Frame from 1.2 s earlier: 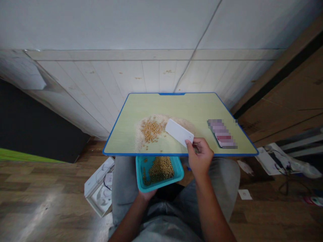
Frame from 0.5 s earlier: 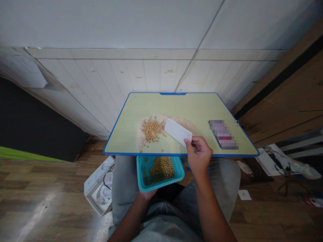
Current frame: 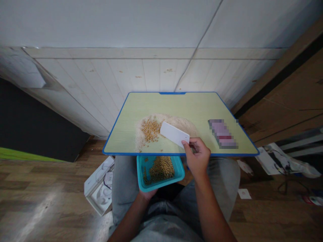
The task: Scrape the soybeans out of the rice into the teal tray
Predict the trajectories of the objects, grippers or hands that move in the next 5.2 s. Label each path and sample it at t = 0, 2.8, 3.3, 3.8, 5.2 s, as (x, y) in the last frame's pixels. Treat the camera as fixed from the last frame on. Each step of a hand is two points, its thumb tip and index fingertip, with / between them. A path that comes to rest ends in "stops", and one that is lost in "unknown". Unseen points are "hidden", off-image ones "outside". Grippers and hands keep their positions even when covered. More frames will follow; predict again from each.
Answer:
teal plastic tray: (160, 172) (159, 172) (158, 171) (157, 171) (151, 170)
white flat scraper card: (175, 134) (168, 142) (166, 145) (165, 146) (158, 145)
right hand: (184, 141)/(184, 144) (179, 146)/(180, 150) (177, 148)/(178, 153) (177, 149)/(179, 153) (169, 148)/(172, 153)

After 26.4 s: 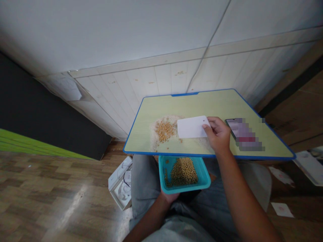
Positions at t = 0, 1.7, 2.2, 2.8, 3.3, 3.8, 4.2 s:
white flat scraper card: (193, 127) (188, 132) (182, 143) (176, 147) (174, 146) (169, 147) (167, 147)
right hand: (202, 125)/(203, 122) (196, 132)/(199, 129) (191, 144)/(194, 144) (186, 147)/(191, 149) (184, 147)/(188, 148) (180, 149)/(182, 150) (178, 148)/(180, 150)

